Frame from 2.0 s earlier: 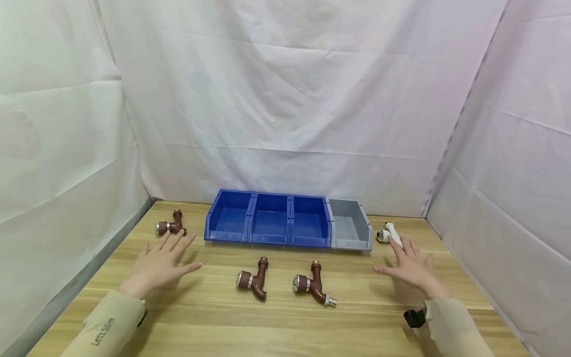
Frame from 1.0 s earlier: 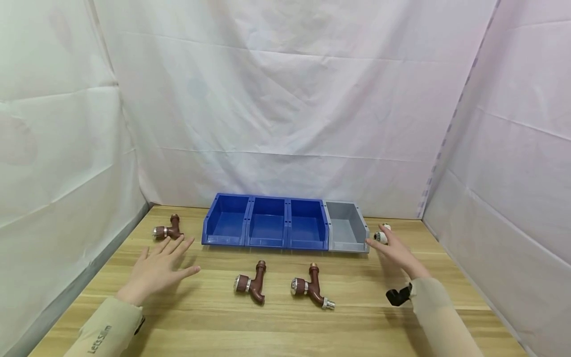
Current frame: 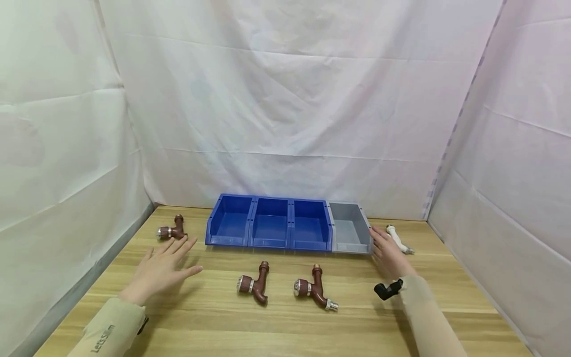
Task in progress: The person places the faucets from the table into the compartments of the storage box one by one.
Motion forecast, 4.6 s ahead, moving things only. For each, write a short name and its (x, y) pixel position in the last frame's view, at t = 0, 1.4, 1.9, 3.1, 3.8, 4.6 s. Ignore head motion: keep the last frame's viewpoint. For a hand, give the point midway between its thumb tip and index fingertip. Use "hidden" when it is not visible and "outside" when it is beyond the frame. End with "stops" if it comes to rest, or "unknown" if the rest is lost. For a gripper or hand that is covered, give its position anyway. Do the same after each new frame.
left hand: (197, 253) (197, 250) (198, 245) (195, 233) (194, 227) (194, 220)

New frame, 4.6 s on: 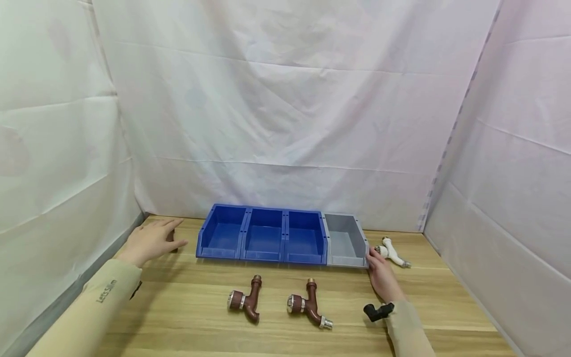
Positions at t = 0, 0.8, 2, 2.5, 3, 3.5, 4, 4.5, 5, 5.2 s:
left hand: (184, 231) (179, 236) (177, 242) stops

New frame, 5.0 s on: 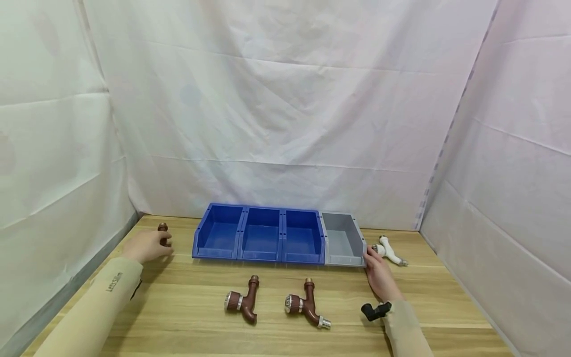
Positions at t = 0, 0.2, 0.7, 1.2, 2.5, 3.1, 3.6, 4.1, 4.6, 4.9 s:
brown faucet with chrome-trimmed knob: (162, 238) (163, 238) (164, 236) (166, 233) (174, 227) (177, 226) (180, 223) (183, 221) (187, 218) (192, 217)
left hand: (169, 246) (169, 246) (171, 244) (174, 243) (182, 238) (184, 235) (186, 235) (190, 232) (194, 228) (199, 229)

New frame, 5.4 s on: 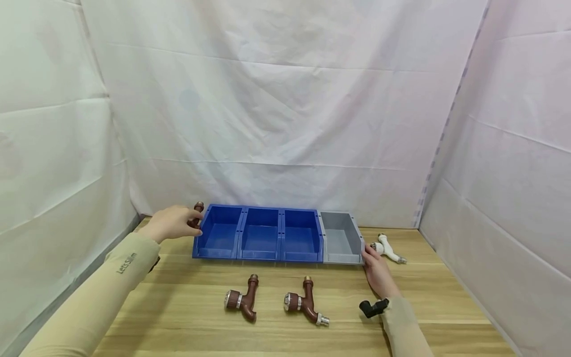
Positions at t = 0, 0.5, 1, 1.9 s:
brown faucet with chrome-trimmed knob: (194, 217) (196, 217) (200, 216) (207, 215)

